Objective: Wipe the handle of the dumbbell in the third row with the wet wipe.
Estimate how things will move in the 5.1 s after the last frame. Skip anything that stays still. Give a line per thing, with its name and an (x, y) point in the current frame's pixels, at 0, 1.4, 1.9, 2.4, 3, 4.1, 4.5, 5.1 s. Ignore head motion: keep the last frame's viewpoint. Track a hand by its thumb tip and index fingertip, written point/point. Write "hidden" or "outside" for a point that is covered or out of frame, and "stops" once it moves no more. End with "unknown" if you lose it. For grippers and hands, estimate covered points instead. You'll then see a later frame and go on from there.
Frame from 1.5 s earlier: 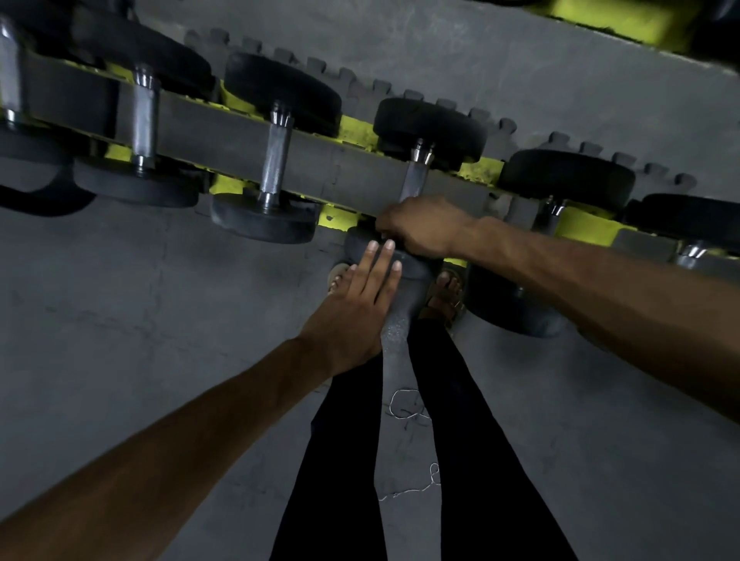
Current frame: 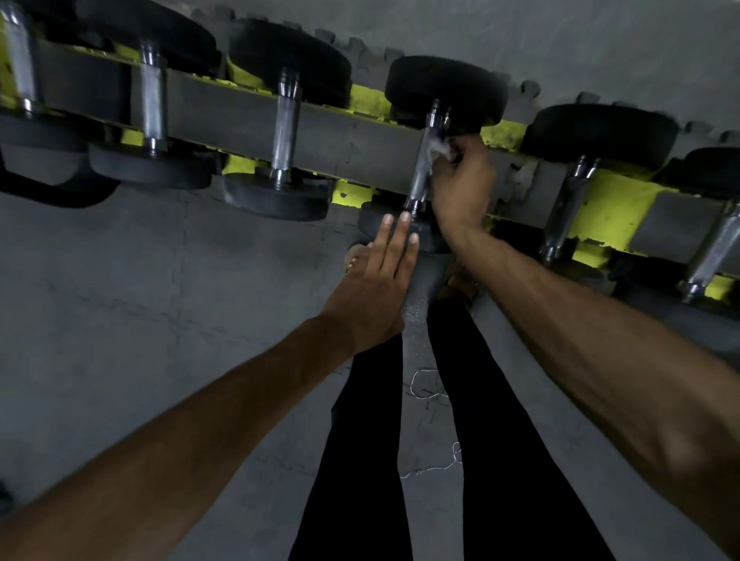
small white wet wipe: (439, 149) (417, 145) (404, 192) (401, 208) (409, 179) (442, 157) (429, 161) (408, 168)
right hand: (442, 156)/(442, 153) (430, 148)/(427, 135) (410, 182)/(417, 177) (404, 205)/(406, 206) (435, 185)/(414, 180) (441, 162)/(434, 150) (451, 135)/(438, 127) (417, 168)/(415, 160)

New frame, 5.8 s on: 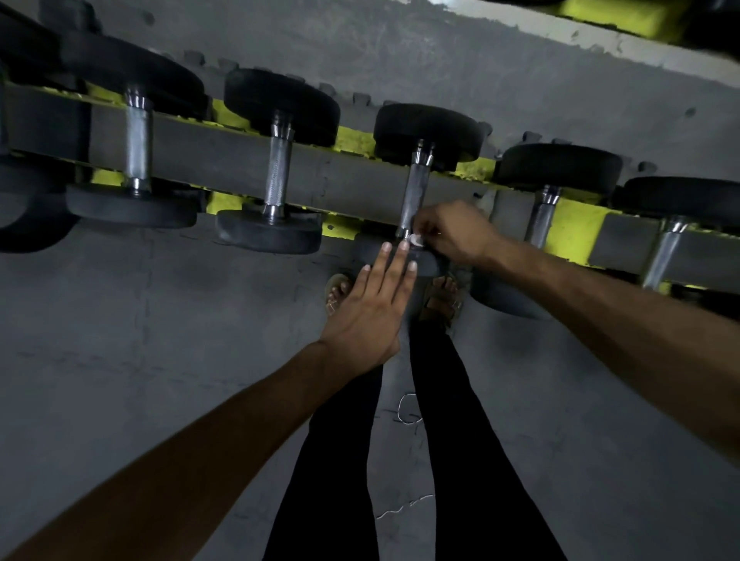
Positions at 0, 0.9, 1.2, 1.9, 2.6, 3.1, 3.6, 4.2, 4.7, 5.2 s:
small white wet wipe: (416, 241) (417, 231) (426, 181) (404, 184) (389, 226) (389, 235) (541, 225) (526, 257) (536, 270) (535, 272)
left hand: (395, 326)/(406, 257) (393, 330)/(405, 259) (392, 329)/(404, 259) (396, 323)/(405, 256) (396, 325)/(407, 260) (410, 325)/(411, 262) (526, 341)/(547, 280) (519, 358)/(543, 300) (516, 357)/(546, 300) (510, 356)/(548, 300)
right hand: (426, 240)/(423, 239) (420, 233)/(417, 234) (431, 181)/(429, 181) (422, 188)/(414, 179) (392, 215)/(395, 215) (395, 232)/(402, 230) (548, 217)/(545, 222) (525, 254)/(535, 253) (549, 269)/(544, 266) (535, 276)/(542, 274)

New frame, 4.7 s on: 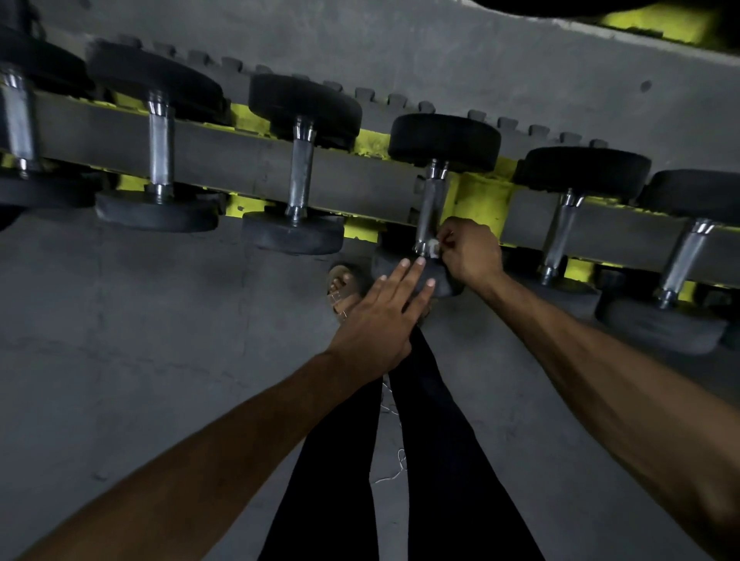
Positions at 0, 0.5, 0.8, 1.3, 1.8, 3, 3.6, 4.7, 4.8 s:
small white wet wipe: (432, 248) (429, 249) (429, 244) (427, 234) (426, 224) (423, 175) (419, 179) (416, 234) (424, 228)
left hand: (398, 333)/(425, 275) (393, 333)/(426, 276) (390, 327)/(423, 278) (402, 334)/(424, 276) (430, 342)/(429, 276) (432, 350)/(429, 279) (422, 347)/(428, 280) (423, 328)/(434, 275) (422, 330)/(434, 273)
right hand: (444, 246)/(441, 243) (430, 253)/(436, 251) (407, 243)/(412, 242) (412, 243)/(413, 245) (448, 218)/(436, 214) (442, 187)/(444, 183) (430, 192)/(424, 179) (434, 247)/(424, 237) (438, 241)/(430, 227)

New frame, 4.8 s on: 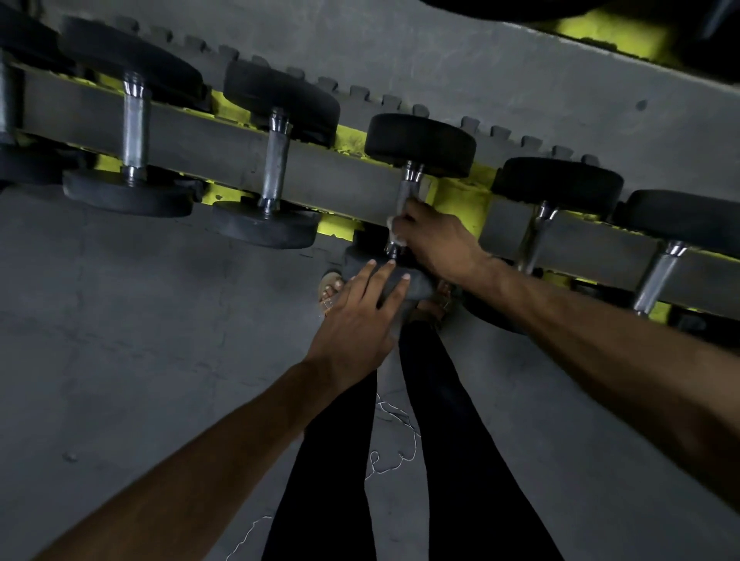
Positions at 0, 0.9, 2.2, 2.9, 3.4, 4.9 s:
small white wet wipe: (395, 229) (397, 173) hidden (396, 244) (415, 222) (418, 198)
left hand: (383, 332)/(400, 275) (384, 326)/(408, 268) (382, 346)/(398, 280) stops
right hand: (408, 244)/(401, 229) (420, 194)/(417, 186) (399, 212)/(395, 206) (403, 246)/(401, 242) (418, 220)/(409, 213) (425, 205)/(414, 207)

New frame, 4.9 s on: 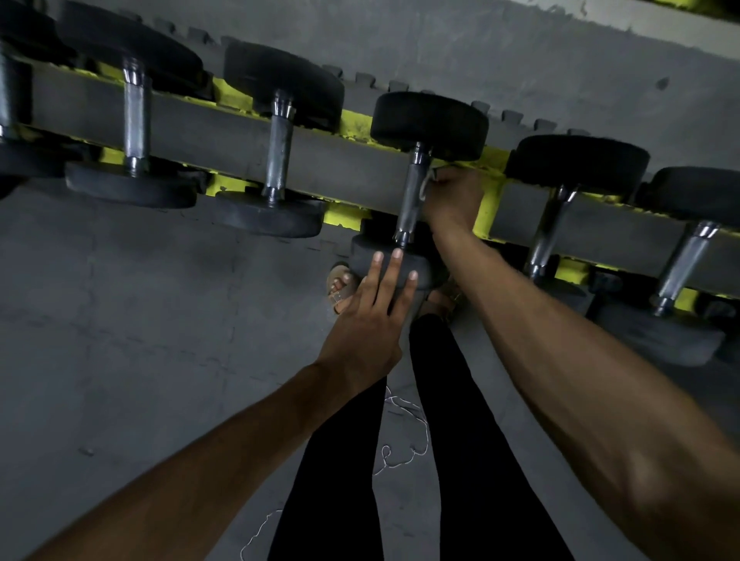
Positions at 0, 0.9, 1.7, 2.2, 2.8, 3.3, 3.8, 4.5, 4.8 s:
small white wet wipe: (427, 183) (416, 224) hidden hidden hidden (420, 227) (406, 166) (403, 173) (401, 190)
right hand: (434, 190)/(423, 193) (422, 227)/(417, 220) (399, 191)/(400, 186) unknown

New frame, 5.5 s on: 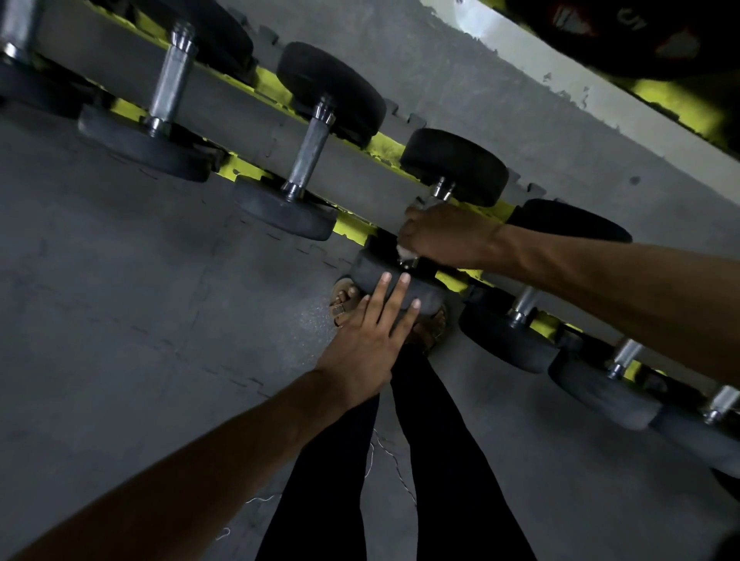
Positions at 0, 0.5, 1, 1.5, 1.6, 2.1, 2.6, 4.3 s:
small white wet wipe: (406, 251) (421, 219) (444, 205) (448, 204) (431, 209) (408, 245) (409, 251) (423, 261)
right hand: (419, 244)/(420, 247) (450, 228)/(439, 223) (448, 217)/(441, 212) (452, 205)/(449, 205) (446, 214)/(442, 212) (435, 251)/(417, 237) (432, 243)/(428, 240) (424, 266)/(423, 261)

